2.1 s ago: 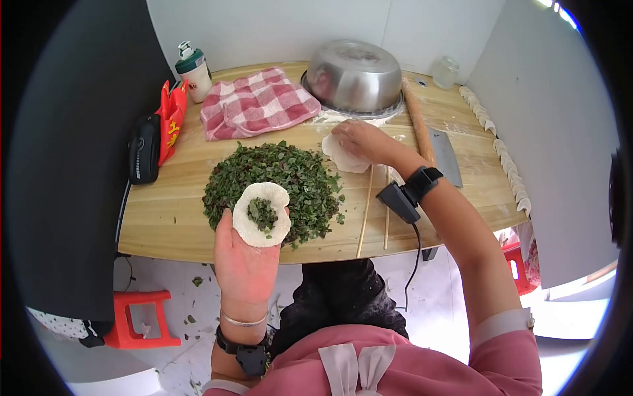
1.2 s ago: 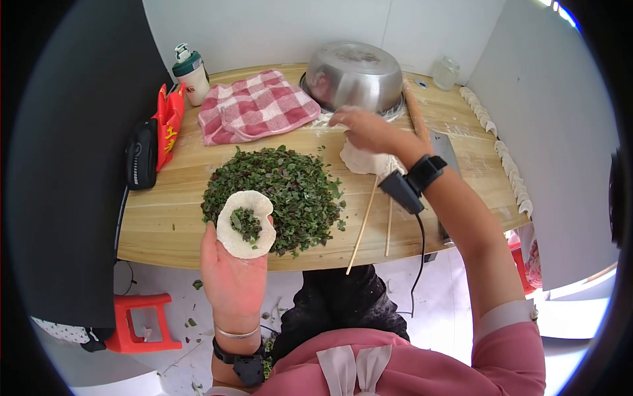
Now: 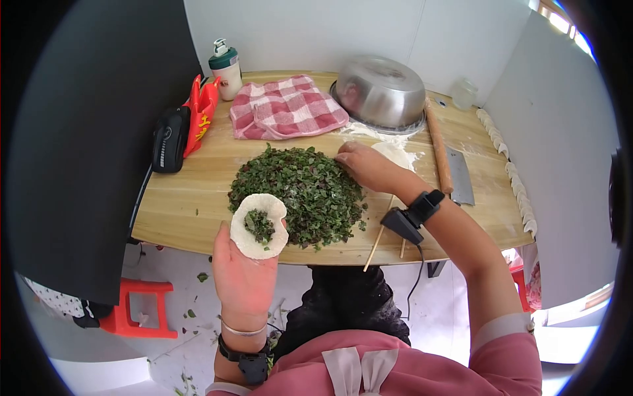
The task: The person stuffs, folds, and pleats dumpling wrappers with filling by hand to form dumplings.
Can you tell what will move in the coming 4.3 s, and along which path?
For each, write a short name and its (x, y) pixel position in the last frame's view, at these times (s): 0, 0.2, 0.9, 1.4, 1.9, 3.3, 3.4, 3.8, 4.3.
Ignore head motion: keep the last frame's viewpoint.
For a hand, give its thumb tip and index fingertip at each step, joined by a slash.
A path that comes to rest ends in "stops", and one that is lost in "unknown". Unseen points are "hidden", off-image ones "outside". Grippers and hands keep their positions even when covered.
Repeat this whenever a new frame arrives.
dumpling wrapper with green filling: (259, 226) (256, 229) (194, 257) (189, 255) (182, 276) (279, 217) stops
left hand: (224, 225)/(252, 201) (222, 227)/(250, 205) (170, 262)/(183, 241) (167, 262)/(180, 240) (161, 282)/(170, 260) (242, 212)/(273, 188) (241, 215)/(270, 191) stops
right hand: (347, 165)/(339, 161) (365, 178)/(348, 173) (272, 141)/(267, 141) (260, 141)/(259, 138) (200, 210)/(196, 207) (374, 175)/(366, 170) (385, 191)/(379, 187) (373, 231)/(365, 216) (363, 217)/(368, 214)

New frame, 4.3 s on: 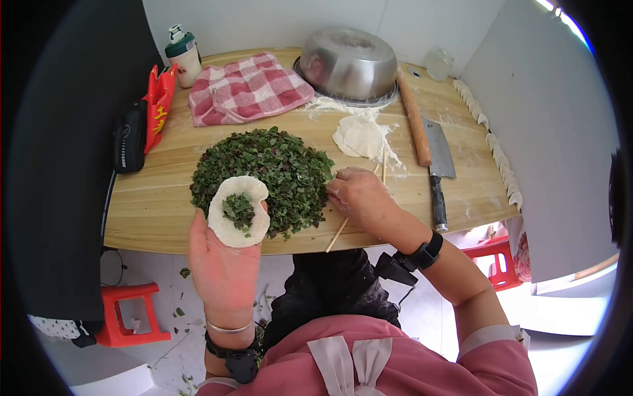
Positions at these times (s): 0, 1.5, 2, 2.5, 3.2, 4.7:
dumpling wrapper with green filling: (238, 211) (247, 203) (250, 209) (290, 217) (295, 205) (313, 169)
left hand: (198, 211)/(227, 184) (203, 203)/(236, 175) (209, 209)/(241, 184) (253, 208)/(287, 184) (255, 205)/(291, 179) (303, 168)/(297, 156)
right hand: (334, 198)/(340, 194) (334, 225)/(339, 217) (324, 209)/(328, 205) (307, 205)/(301, 196) (323, 227)/(327, 214) (340, 190)/(354, 175)

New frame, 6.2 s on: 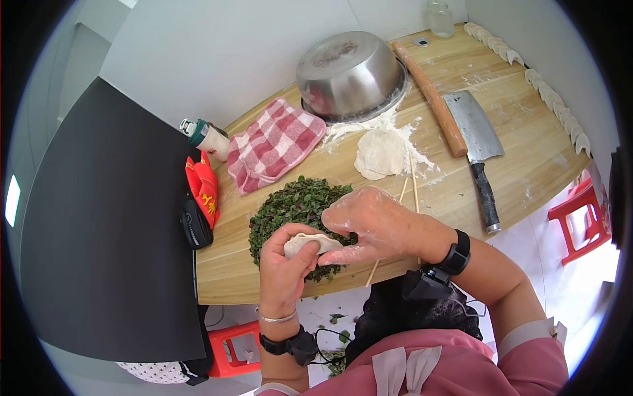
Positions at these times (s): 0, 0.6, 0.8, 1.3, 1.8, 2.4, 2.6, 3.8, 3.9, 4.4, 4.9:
dumpling wrapper with green filling: (312, 246) (310, 246) (309, 244) (313, 246) (310, 242) (321, 221) (317, 233) (304, 246) (305, 247) (301, 244) (304, 250)
left hand: (315, 240)/(312, 231) (320, 242)/(319, 233) (322, 243)/(320, 233) (324, 247)/(321, 235) (323, 249)/(317, 228) (336, 245)/(313, 201) (337, 242)/(313, 204) (304, 245)/(309, 232) (303, 245)/(310, 234) (307, 245)/(311, 231) (322, 255)/(318, 237)
right hand: (329, 249)/(343, 233) (329, 254)/(338, 233) (323, 248)/(331, 234) (326, 248)/(331, 232) (325, 251)/(333, 233) (325, 233)/(334, 223) (333, 235)/(336, 227) (331, 253)/(332, 229) (332, 255)/(331, 234) (327, 244)/(330, 234) (325, 254)/(333, 237)

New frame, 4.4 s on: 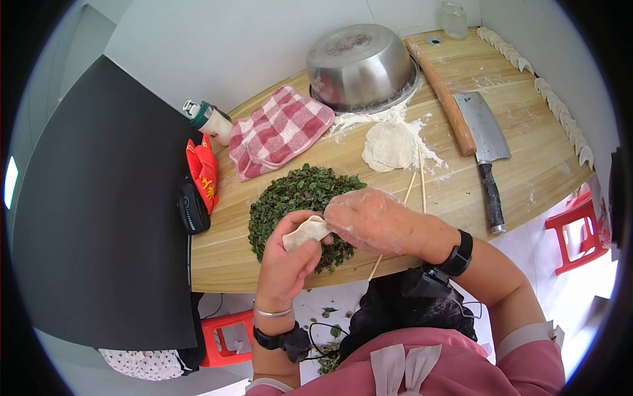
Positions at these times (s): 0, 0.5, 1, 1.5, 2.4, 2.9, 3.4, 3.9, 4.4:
dumpling wrapper with green filling: (307, 233) (309, 239) (314, 243) (320, 242) (343, 252) (350, 260) (341, 251) (334, 243) (328, 238)
left hand: (313, 233)/(318, 219) (328, 245)/(324, 227) (331, 248)/(329, 233) (332, 248)/(329, 233) (339, 249)/(344, 234) (347, 260)/(352, 245) (335, 245)/(340, 223) (324, 233)/(325, 217) (323, 235)/(327, 229)
right hand: (334, 234)/(337, 223) (331, 244)/(340, 227) (332, 245)/(340, 227) (333, 247)/(340, 229) (336, 210)/(352, 222) (331, 231)/(349, 228) (332, 224)/(345, 220) (329, 226)/(346, 225) (331, 227)/(343, 226)

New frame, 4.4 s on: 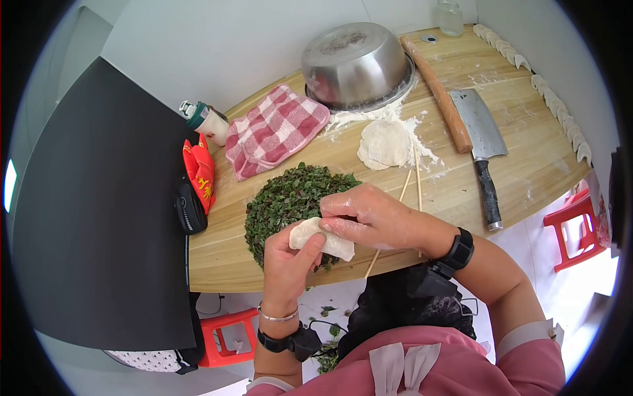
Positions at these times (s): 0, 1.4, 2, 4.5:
dumpling wrapper with green filling: (322, 237) (302, 217) (329, 217) hidden
left hand: (318, 234)/(322, 227) (306, 228)/(302, 205) (305, 232)/(306, 226) (338, 251)/(336, 252)
right hand: (325, 225)/(338, 224) (328, 217)/(337, 214) (331, 230)/(324, 210) (540, 50)/(537, 40)

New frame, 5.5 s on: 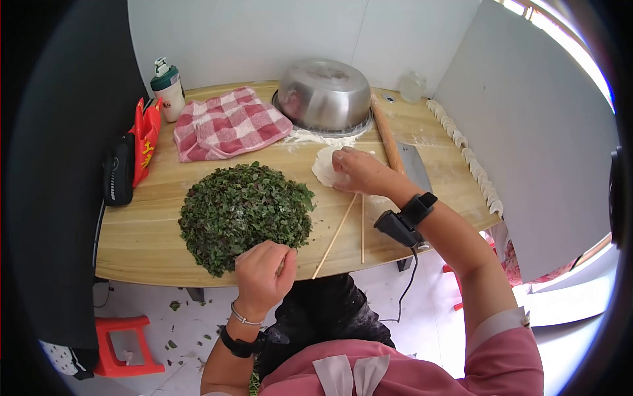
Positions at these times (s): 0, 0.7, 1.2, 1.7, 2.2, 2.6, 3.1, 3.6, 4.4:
round dumpling wrapper: (329, 165) (335, 161) (332, 164) (347, 156) (354, 126) (284, 203) (243, 192) (252, 192) (279, 209)
pinch of chopped greens: hidden hidden hidden hidden hidden hidden hidden (307, 204) (276, 200)
left hand: (290, 252)/(286, 257) (291, 252)/(287, 257) (291, 251)/(288, 256) (291, 250)/(288, 258) (286, 248)/(286, 245) (279, 203)/(274, 192) (224, 190)/(231, 175) (215, 192)/(245, 172) (237, 196)/(276, 179)
right hand: (338, 181)/(342, 168) (349, 169)/(348, 171) (338, 173)/(346, 170) (354, 143)/(354, 149) (360, 114)/(356, 106) (286, 186)/(278, 173) (317, 197)/(300, 182) (311, 218)/(307, 202) (288, 200)/(275, 190)

